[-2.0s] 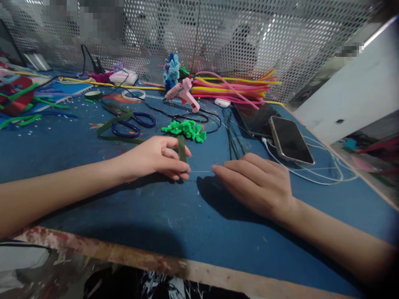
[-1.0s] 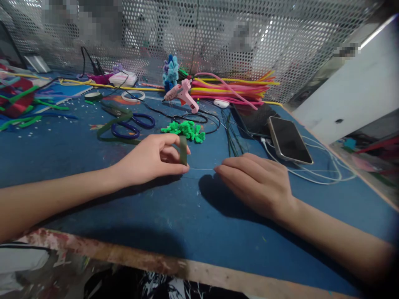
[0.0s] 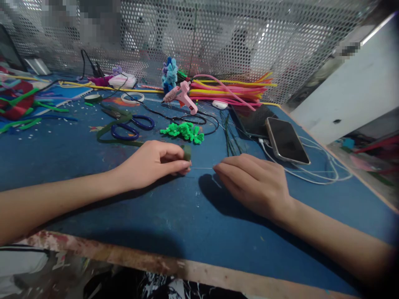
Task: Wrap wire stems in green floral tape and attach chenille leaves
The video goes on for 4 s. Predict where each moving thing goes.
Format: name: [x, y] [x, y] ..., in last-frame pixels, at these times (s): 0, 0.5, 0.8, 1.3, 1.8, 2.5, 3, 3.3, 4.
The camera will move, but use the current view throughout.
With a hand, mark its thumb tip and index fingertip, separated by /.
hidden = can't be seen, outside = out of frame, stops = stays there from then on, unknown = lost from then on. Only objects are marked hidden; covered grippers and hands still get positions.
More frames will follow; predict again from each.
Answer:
thin metal wire stem: [207, 168] [206, 170] [205, 172] [204, 174] [205, 172] [206, 170] [205, 171] [222, 150] [211, 180]
green floral tape: [187, 154] [182, 152] [181, 152] [181, 152] [181, 153] [184, 154] [180, 152] [195, 147] [198, 203]
left hand: [192, 165]/[188, 172] [193, 165]/[188, 166] [192, 161]/[187, 164] [190, 157]/[186, 159] [191, 154]/[187, 159] [192, 177]/[189, 160] [192, 177]/[185, 160] [185, 138]/[178, 151] [221, 177]/[218, 170]
right hand: [222, 169]/[217, 171] [222, 171]/[216, 173] [219, 174]/[215, 176] [217, 176]/[215, 179] [219, 172]/[215, 175] [219, 172]/[214, 174] [218, 173]/[213, 175] [232, 148]/[228, 151] [215, 160]/[209, 164]

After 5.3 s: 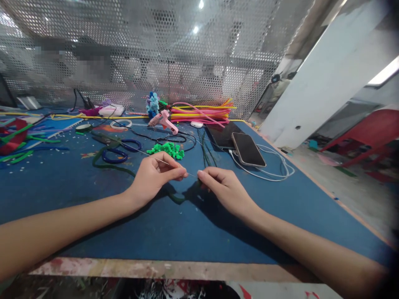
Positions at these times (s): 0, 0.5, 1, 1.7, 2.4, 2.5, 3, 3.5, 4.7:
thin metal wire stem: [150, 155] [153, 157] [155, 157] [157, 170] [156, 164] [156, 162] [156, 161] [156, 162] [155, 158]
green floral tape: [191, 190] [190, 190] [190, 189] [194, 180] [194, 178] [193, 179] [189, 181] stops
left hand: [188, 170]/[176, 169] [189, 171]/[178, 170] [192, 177]/[184, 171] [195, 182]/[192, 181] [196, 180]/[195, 179] [196, 180]/[195, 179] [193, 176]/[191, 180] [192, 171]/[186, 180] [188, 171]/[186, 176]
right hand: [197, 171]/[205, 190] [195, 174]/[203, 187] [193, 175]/[198, 185] [195, 170]/[195, 186] [195, 171]/[195, 189] [195, 172]/[196, 191] [192, 177]/[193, 183] stops

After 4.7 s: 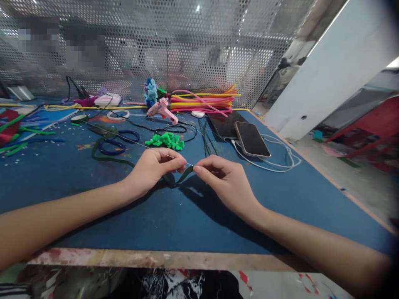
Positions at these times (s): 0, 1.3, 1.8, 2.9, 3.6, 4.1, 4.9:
thin metal wire stem: [152, 148] [108, 229] [148, 152] [155, 149] [157, 145] [156, 146] [152, 152]
green floral tape: [185, 174] [182, 201] [184, 176] [183, 176] [184, 178] [182, 177] [126, 177]
left hand: [187, 162]/[185, 167] [186, 223]/[163, 202] [185, 158]/[177, 173] [185, 158]/[181, 169] [188, 162]/[184, 170] [188, 163]/[181, 159] [194, 176]/[196, 174]
right hand: [194, 168]/[194, 172] [195, 203]/[191, 204] [200, 171]/[201, 178] [199, 169]/[199, 181] [196, 171]/[197, 184] [193, 172]/[197, 184] [191, 171]/[193, 187]

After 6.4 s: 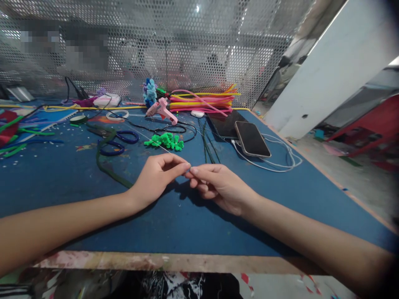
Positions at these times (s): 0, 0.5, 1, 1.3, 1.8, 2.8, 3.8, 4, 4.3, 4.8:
thin metal wire stem: [159, 145] [160, 141] [160, 141] [159, 143] [161, 140] [174, 123] [185, 132] [166, 129] [165, 128] [159, 130]
green floral tape: [122, 180] [120, 180] [118, 179] [118, 180] [117, 178] [118, 180] [126, 169] stops
left hand: [191, 165]/[190, 170] [193, 168]/[192, 172] [192, 166]/[189, 172] [191, 168]/[189, 173] [189, 166]/[188, 172] [193, 174]/[191, 180] [193, 175]/[192, 180] [194, 178]/[193, 180] [194, 174]/[190, 183] [194, 181]/[194, 183]
right hand: [189, 170]/[189, 180] [190, 165]/[187, 182] [190, 170]/[195, 178] [190, 173]/[195, 179] [191, 169]/[187, 183] [187, 193]/[194, 192] [189, 194]/[206, 187] [187, 194]/[206, 189] [191, 185]/[191, 192] [189, 199]/[201, 194]

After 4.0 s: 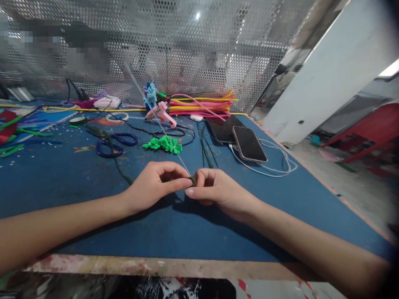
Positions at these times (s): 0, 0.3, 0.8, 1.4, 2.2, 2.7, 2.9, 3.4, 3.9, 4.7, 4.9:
thin metal wire stem: [165, 134] [164, 132] [158, 134] [164, 136] [167, 137] [155, 141] [150, 146] [148, 135] [157, 130] [166, 136] [162, 134]
green floral tape: [125, 176] [125, 175] [125, 174] [124, 174] [127, 172] [126, 171] [125, 172] [126, 164] [126, 163] stops
right hand: [184, 198]/[203, 193] [189, 189]/[188, 196] [186, 203]/[198, 198] [190, 192]/[185, 200] [186, 208]/[194, 205] [188, 184]/[189, 195] [185, 193]/[199, 192] [188, 202]/[202, 195] [187, 200]/[199, 196] [183, 196]/[194, 198] [187, 192]/[189, 199]

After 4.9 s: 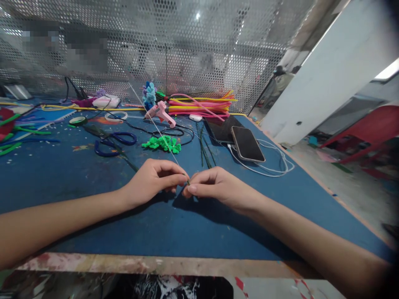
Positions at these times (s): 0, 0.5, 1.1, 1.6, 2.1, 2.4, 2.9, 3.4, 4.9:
thin metal wire stem: [160, 133] [146, 147] [157, 135] [166, 135] [175, 137] [193, 135] [195, 131] [195, 130] [154, 132]
left hand: [188, 180]/[188, 183] [188, 183]/[189, 183] [190, 184]/[188, 188] [188, 183]/[186, 188] [191, 192]/[183, 195] [190, 210]/[182, 205] [189, 213]/[182, 207] [189, 214]/[182, 207] [188, 182]/[188, 184]
right hand: [185, 190]/[187, 197] [182, 198]/[204, 193] [183, 199]/[194, 199] [186, 193]/[185, 200] [177, 206]/[199, 202] [178, 220]/[199, 210] [178, 226]/[201, 212] [178, 225]/[199, 212] [182, 198]/[200, 200]

